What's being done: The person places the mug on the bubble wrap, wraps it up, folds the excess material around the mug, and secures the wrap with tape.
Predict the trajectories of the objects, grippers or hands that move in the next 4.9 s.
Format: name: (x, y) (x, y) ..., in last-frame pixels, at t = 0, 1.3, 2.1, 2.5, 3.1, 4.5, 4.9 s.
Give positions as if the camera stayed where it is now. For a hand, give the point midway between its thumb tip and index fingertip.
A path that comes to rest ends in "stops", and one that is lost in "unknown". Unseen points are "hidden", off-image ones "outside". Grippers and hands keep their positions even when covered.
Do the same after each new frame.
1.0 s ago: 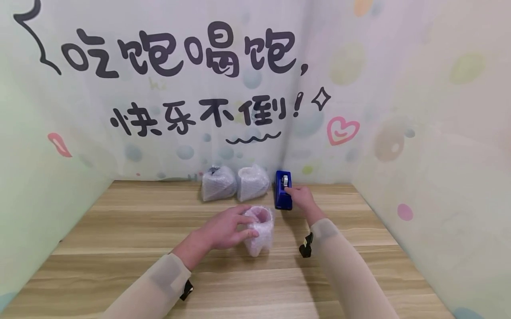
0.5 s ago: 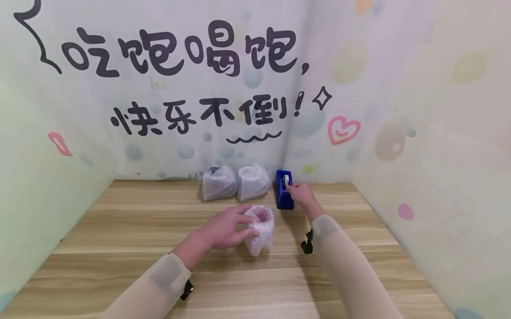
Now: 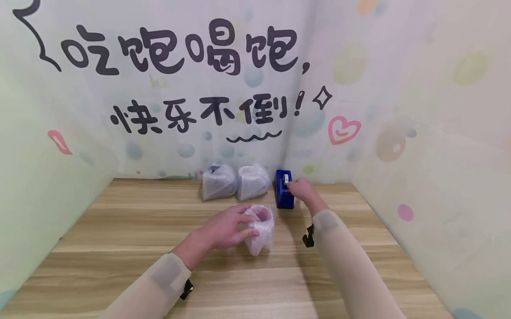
strip of clear tape: hidden (287, 193) (286, 196) (287, 215) (286, 218) (286, 207) (287, 208)
right hand: (288, 187) (288, 200) (290, 206) (285, 229) (288, 231) (284, 201) (285, 202)

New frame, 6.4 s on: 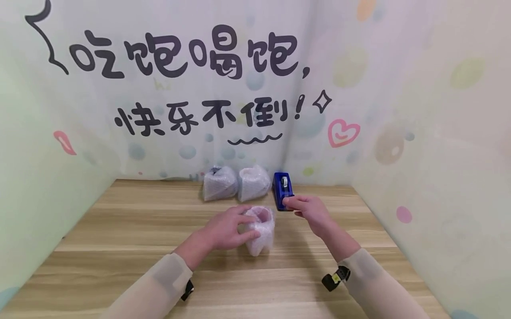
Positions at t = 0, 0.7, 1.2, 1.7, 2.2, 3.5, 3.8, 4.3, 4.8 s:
strip of clear tape: (285, 208) (265, 205) (262, 207) (263, 209) (261, 211) (262, 211) hidden hidden hidden
left hand: (257, 228) (258, 227) (256, 226) (262, 224) (261, 226) (259, 226) (261, 226) (262, 226) (253, 206)
right hand: (282, 202) (263, 196) (259, 193) (259, 193) (258, 197) (260, 197) (254, 210) (256, 209) (257, 221)

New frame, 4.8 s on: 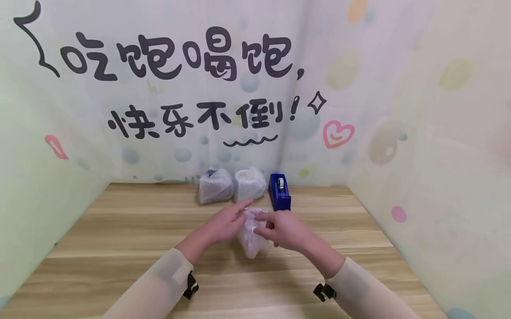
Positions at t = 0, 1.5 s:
bubble-wrapped pink mug: (254, 233) (237, 218)
left hand: (249, 208) (227, 217)
right hand: (253, 223) (252, 213)

